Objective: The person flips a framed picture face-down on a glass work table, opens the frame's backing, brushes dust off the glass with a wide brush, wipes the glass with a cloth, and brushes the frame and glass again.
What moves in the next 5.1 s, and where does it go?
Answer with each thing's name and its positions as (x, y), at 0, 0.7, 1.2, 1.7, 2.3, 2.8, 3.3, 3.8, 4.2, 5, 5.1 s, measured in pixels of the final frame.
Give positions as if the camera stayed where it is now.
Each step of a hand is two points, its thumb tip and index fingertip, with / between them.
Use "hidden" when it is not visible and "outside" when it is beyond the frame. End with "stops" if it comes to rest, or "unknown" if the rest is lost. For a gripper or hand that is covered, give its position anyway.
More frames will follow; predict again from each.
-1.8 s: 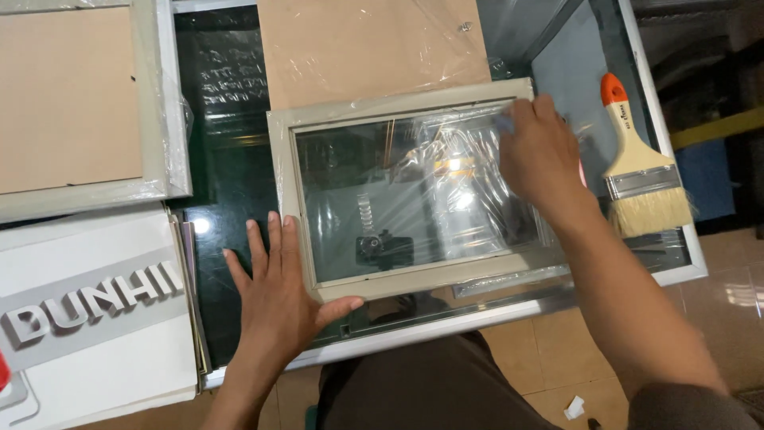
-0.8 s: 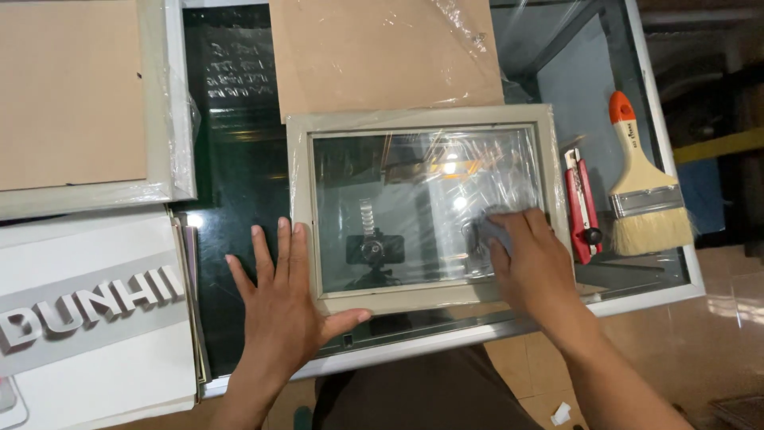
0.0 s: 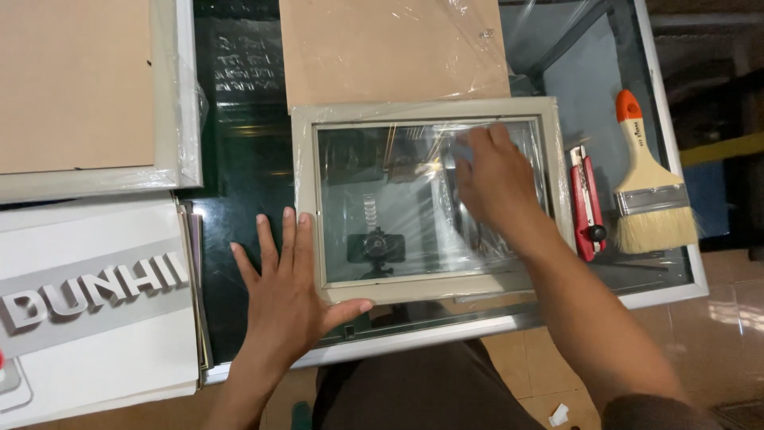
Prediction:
light blue cloth: (462, 148) (429, 124) (407, 202) (387, 258) (367, 263) (330, 172) (419, 223) (328, 189) (402, 160) (526, 113) (549, 89)
right hand: (461, 164)/(462, 142) (432, 143)/(435, 126) (412, 215)/(409, 193) (388, 276)/(386, 261) (380, 269)/(364, 261) (337, 197)/(317, 178) (438, 243)/(423, 222) (347, 215)/(345, 196) (524, 155)/(530, 138) (534, 123)/(537, 108) (562, 93)/(568, 76)

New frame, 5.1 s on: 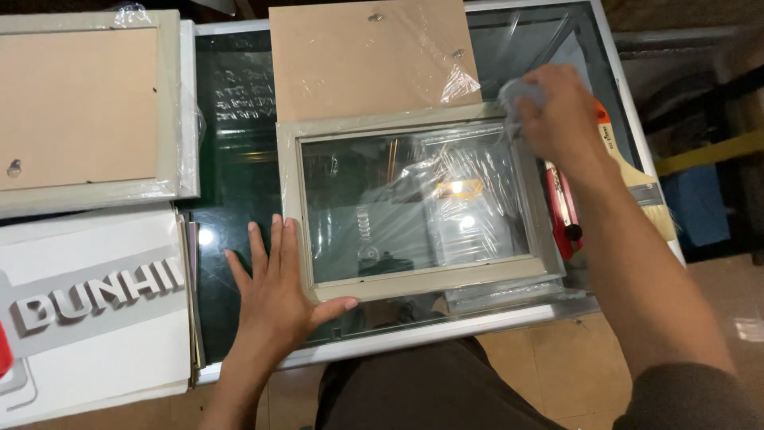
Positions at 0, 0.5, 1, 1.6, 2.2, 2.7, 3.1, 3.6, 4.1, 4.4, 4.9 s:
light blue cloth: (518, 98) (566, 72) stops
wide brush with orange-tipped handle: (629, 176) (629, 176) (629, 176) (619, 180) (621, 121) (452, 125) (516, 127) (390, 197) (589, 168) (554, 179) (450, 213)
left hand: (355, 302)/(290, 222) (326, 194)/(287, 158) (321, 128)/(303, 101) (317, 208)/(272, 163) (364, 322)/(286, 233) (362, 316)/(286, 232) (358, 316)/(284, 231) (362, 315)/(280, 231) (358, 313)/(284, 230) stops
right hand: (523, 98)/(528, 83) (492, 101)/(499, 74) (497, 97)/(502, 86) (580, 180)/(615, 148) (598, 143)/(603, 103) (420, 139)/(406, 112) (508, 130)/(499, 120) (349, 204)/(338, 174) (552, 186)/(536, 157) (544, 192)/(536, 189) (428, 232)/(409, 195)

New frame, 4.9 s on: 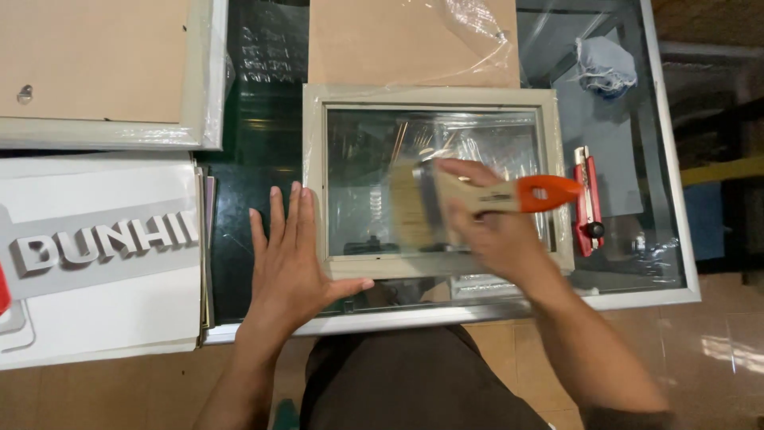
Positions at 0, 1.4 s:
wide brush with orange-tipped handle: (472, 198) (514, 158)
right hand: (456, 212)/(441, 171) (507, 178)/(494, 161)

